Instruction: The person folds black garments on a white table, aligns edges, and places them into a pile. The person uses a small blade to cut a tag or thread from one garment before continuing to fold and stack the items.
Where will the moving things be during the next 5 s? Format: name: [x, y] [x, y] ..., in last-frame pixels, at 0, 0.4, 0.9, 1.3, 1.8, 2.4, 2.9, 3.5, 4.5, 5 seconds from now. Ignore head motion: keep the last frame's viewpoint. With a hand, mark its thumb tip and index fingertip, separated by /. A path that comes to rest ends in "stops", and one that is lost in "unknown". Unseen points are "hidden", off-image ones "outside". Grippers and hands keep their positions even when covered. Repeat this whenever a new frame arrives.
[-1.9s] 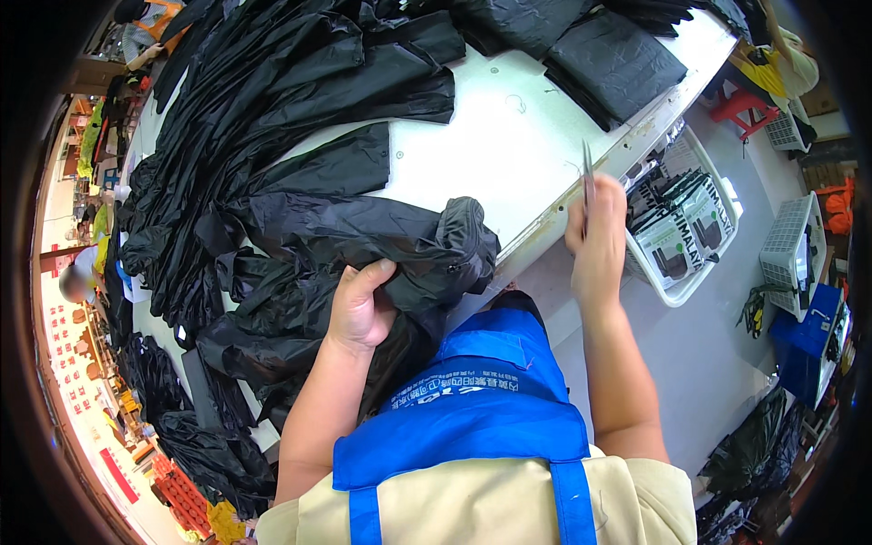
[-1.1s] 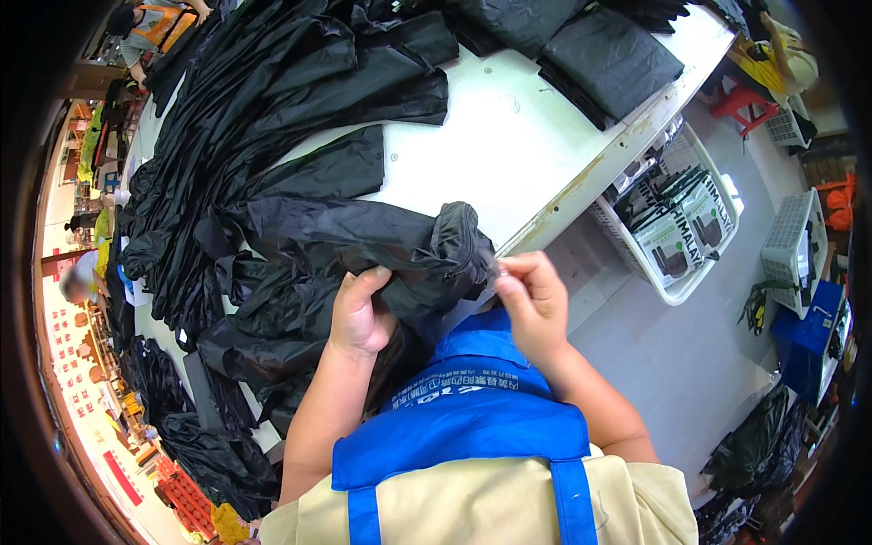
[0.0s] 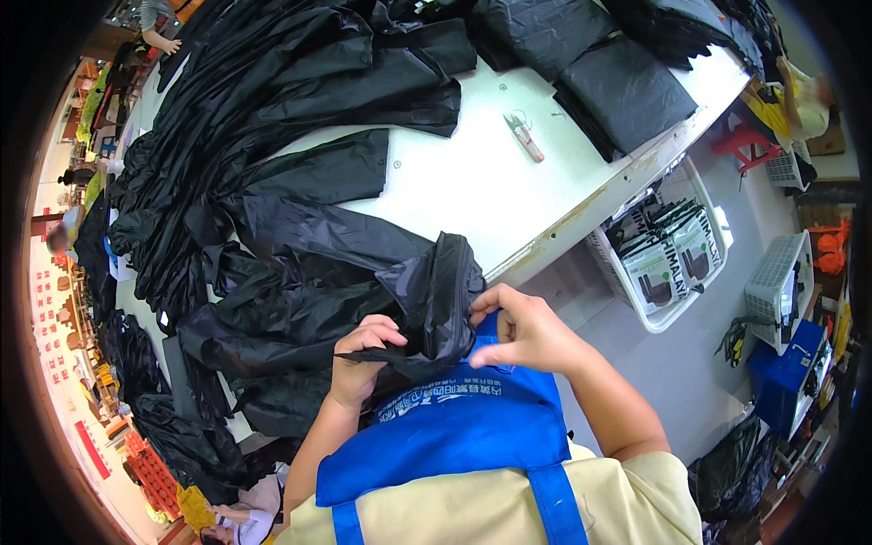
black jacket: [334, 300] [327, 297] [349, 264] [363, 249] [346, 245] [346, 245] [363, 248] [362, 277] [346, 309] [339, 296]
left hand: [396, 359]/[388, 361] [387, 351]/[383, 356] [454, 353]/[425, 308] [374, 301]/[363, 288] [398, 266]/[397, 261] [401, 267]/[397, 262] [404, 274]/[392, 272] [344, 363]/[337, 357] [307, 391]/[303, 387] [308, 395]/[302, 391]
right hand: [478, 347]/[477, 312] [564, 264]/[560, 259] [516, 185]/[511, 112] [517, 156]/[522, 127] [496, 174]/[510, 174] [490, 186]/[502, 188] [502, 194]/[519, 206] [538, 115]/[561, 99] [371, 315]/[370, 307] [366, 313]/[368, 304]

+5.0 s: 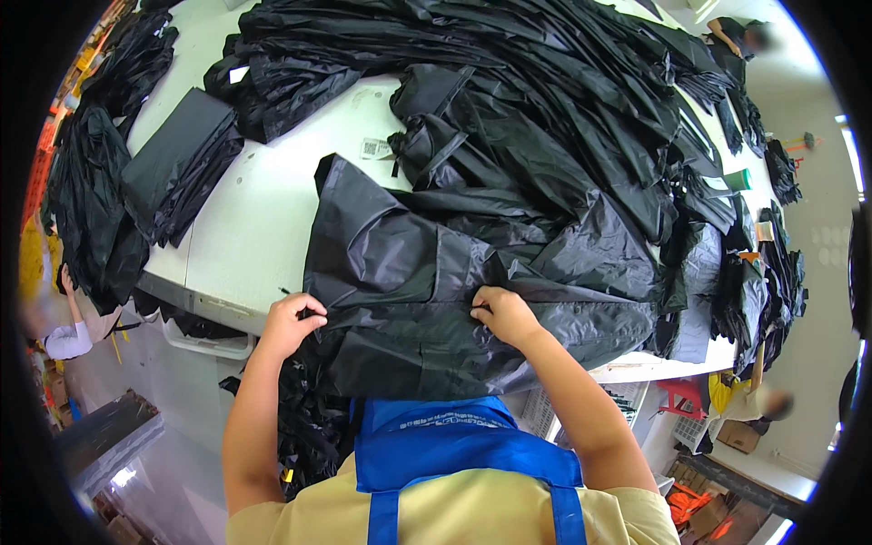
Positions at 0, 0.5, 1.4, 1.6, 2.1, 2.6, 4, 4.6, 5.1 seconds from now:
black jacket: [470, 279] [455, 281] [474, 293] [494, 310] [554, 134] hidden [492, 215] [479, 227] [477, 209]
left hand: [322, 322]/[319, 313] [322, 239]/[306, 208] [216, 311]/[226, 265] [163, 258]/[186, 248] unknown
right hand: [474, 312]/[479, 306] [578, 193]/[581, 191] [726, 283]/[719, 260] [749, 289]/[745, 265] [827, 192]/[821, 192] unknown

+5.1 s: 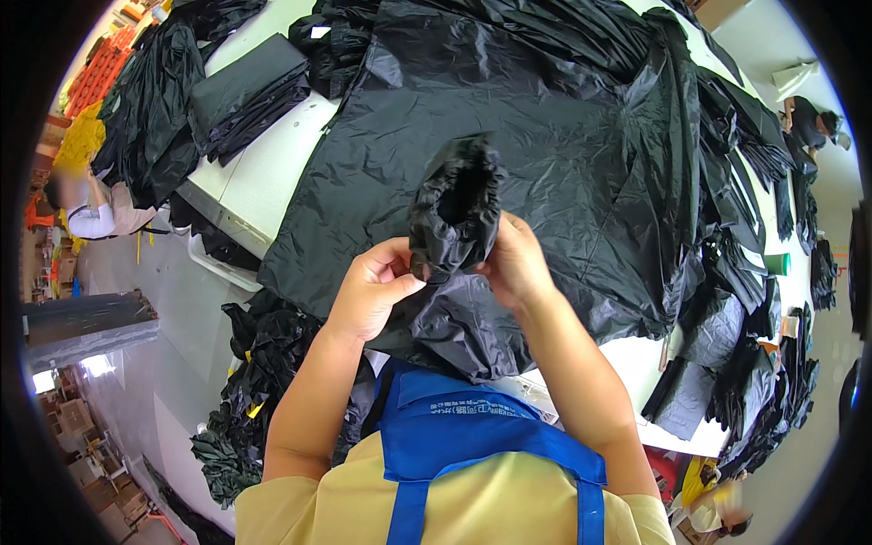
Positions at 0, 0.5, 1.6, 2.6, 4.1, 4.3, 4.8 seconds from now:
black jacket: [490, 198] [497, 190] [616, 246] [643, 269] [594, 246] [583, 232] [578, 242]
left hand: [416, 274]/[418, 239] [457, 266]/[449, 249] [576, 343]/[584, 288] [607, 373]/[598, 328] [555, 404]/[603, 396] [528, 362]/[551, 349] [522, 385]/[566, 319]
right hand: [474, 244]/[460, 224] [560, 271]/[536, 252] [640, 358]/[656, 340] [662, 386]/[662, 383] [578, 336]/[588, 324] [584, 344]/[601, 337] [588, 367]/[600, 328]

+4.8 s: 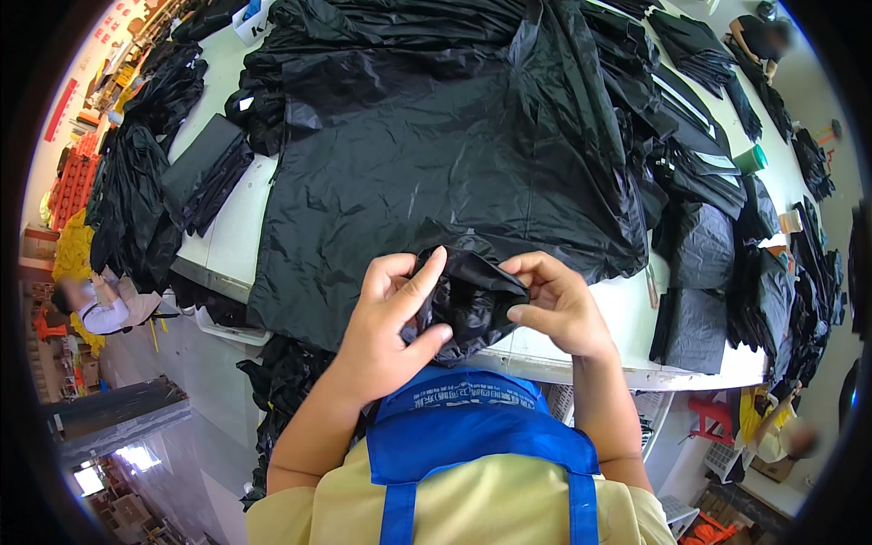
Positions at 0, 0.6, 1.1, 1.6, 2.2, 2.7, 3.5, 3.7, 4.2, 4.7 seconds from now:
black jacket: [443, 191] [426, 217] [398, 208] [403, 221] [409, 226] [405, 216] [402, 198] [414, 200] [407, 229] [432, 218]
left hand: [440, 338]/[447, 260] [256, 300]/[261, 278] [263, 272]/[263, 266] [242, 267]/[266, 263] [277, 322]/[269, 290] [298, 353]/[294, 342] [271, 261]/[279, 262] [270, 262]/[280, 262] [291, 259]/[277, 234] [417, 187]/[418, 157]
right hand: [510, 307]/[508, 265] [468, 315]/[495, 273] [456, 302]/[482, 269] [503, 296]/[518, 264] [514, 302]/[521, 273] [509, 378]/[494, 354] [520, 200]/[534, 190] [585, 253]/[597, 250] [494, 295]/[495, 265] [551, 86]/[587, 63]

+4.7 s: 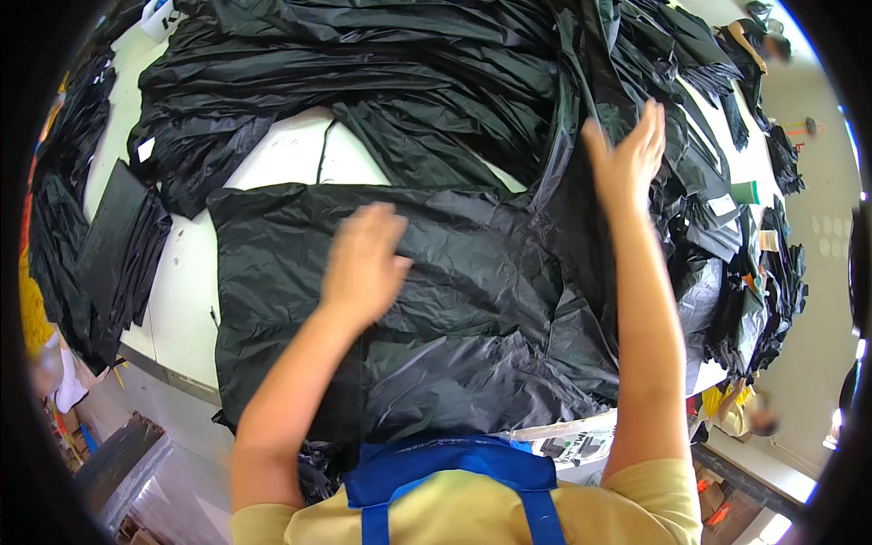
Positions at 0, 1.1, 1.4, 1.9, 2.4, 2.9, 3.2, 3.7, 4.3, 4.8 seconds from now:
black jacket: [429, 307] [467, 314] [465, 322] [492, 319] [426, 316] [423, 379] [468, 406] [559, 413] [547, 434] [536, 442]
small thread snips: [647, 341] [647, 341] [647, 341] hidden hidden hidden hidden hidden [640, 395] [584, 468]
left hand: [405, 263]/[405, 222] [350, 230]/[341, 217] [418, 224]/[415, 199] [519, 181]/[512, 168] [281, 266]/[274, 250] [359, 426]/[351, 400] [455, 438]/[464, 415] [515, 471]/[529, 454] [544, 486]/[557, 454] [542, 476]/[555, 461]
right hand: [598, 132]/[653, 114] [607, 341]/[612, 323] [603, 347]/[604, 338] [597, 351]/[603, 336] [486, 337]/[508, 295] [425, 354]/[424, 335] [503, 423]/[487, 426] [649, 328]/[656, 316] [616, 406]/[626, 394] [561, 473]/[573, 469]

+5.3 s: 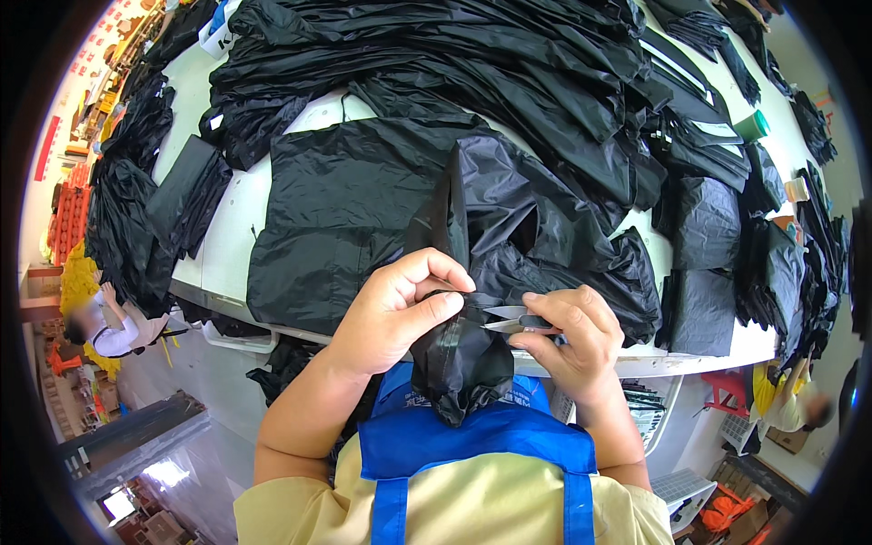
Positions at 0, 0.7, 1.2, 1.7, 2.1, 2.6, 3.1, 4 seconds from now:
small thread snips: [520, 320] [553, 282] [583, 298] [566, 286] [547, 327] [545, 328] [548, 318] [551, 315]
left hand: [455, 301]/[466, 287] [458, 304]/[471, 297] [449, 303]/[465, 293] [444, 314]/[444, 282] [463, 347]/[462, 306] [462, 346]/[459, 308] [465, 347]/[464, 308] [474, 321]/[470, 317]
right hand: [511, 340]/[534, 297] [525, 312]/[534, 279] [544, 292]/[544, 296] [514, 310]/[504, 284] [505, 334]/[507, 312] [507, 335]/[510, 316] [507, 329]/[510, 308] [534, 328]/[533, 299]

